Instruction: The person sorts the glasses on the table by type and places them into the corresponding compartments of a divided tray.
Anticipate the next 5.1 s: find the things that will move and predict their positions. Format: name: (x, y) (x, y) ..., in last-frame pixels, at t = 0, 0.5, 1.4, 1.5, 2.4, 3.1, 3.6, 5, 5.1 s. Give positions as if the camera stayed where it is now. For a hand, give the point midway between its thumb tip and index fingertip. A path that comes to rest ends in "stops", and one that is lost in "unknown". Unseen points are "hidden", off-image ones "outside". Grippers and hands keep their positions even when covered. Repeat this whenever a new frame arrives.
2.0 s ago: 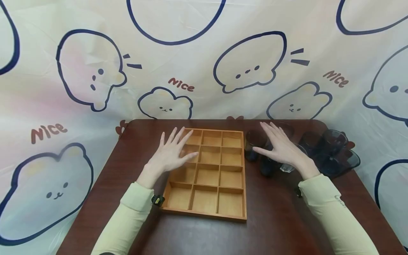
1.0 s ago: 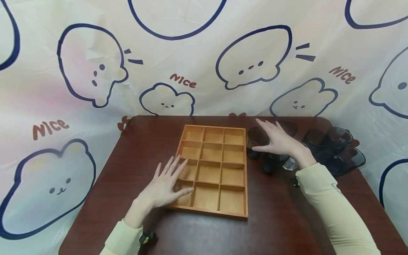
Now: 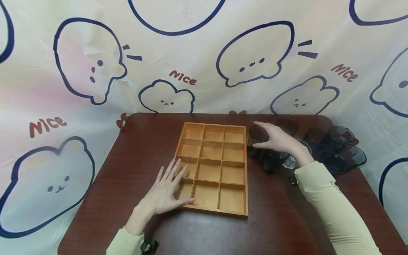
dark tinted glass: (256, 140) (257, 139) (258, 126) (257, 125) (244, 125) (240, 125) (236, 128) stops
right hand: (250, 134) (251, 133) (252, 121) (251, 119) (238, 119) (235, 121) (231, 124) (243, 124) (249, 126)

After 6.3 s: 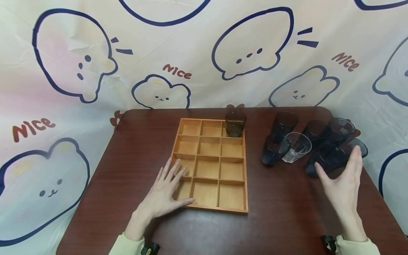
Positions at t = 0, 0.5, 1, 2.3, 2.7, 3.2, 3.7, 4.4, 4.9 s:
dark tinted glass: (323, 159) (323, 159) (322, 159) (318, 163) (298, 166) (266, 157) (244, 141) (235, 138) (232, 140)
right hand: (333, 156) (330, 158) (319, 161) (313, 162) (290, 164) (257, 155) (238, 138) (228, 138) (227, 141)

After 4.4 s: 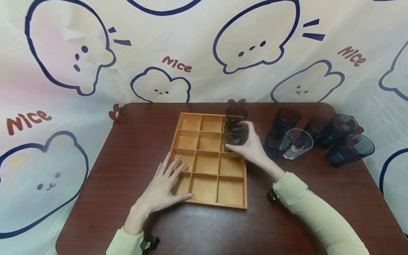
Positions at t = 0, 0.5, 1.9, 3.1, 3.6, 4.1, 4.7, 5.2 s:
dark tinted glass: (351, 149) (351, 149) (351, 149) hidden (354, 151) (345, 151) (331, 151) (292, 161)
right hand: (229, 134) (227, 137) (353, 130) unknown

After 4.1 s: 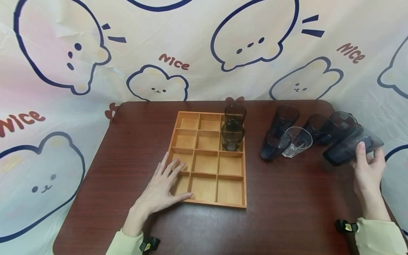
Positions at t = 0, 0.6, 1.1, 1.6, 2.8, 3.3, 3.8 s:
dark tinted glass: (344, 149) (330, 149) (292, 160) (256, 158) (229, 157) (232, 158) (235, 159)

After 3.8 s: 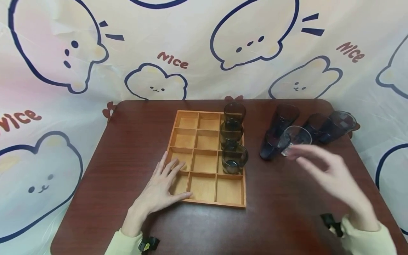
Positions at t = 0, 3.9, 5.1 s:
dark tinted glass: (337, 126) (335, 149) (253, 177)
right hand: (290, 153) (330, 149) (250, 180)

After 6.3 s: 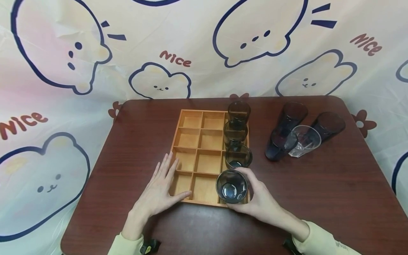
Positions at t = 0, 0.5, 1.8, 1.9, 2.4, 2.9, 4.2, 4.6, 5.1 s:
dark tinted glass: (327, 127) (327, 127) (327, 127) (327, 127) (327, 127) (328, 124) (328, 86) (293, 77) (233, 87)
right hand: (225, 187) (225, 191) (336, 121) (334, 123) (322, 126) (321, 123) (325, 81) (290, 72) (229, 82)

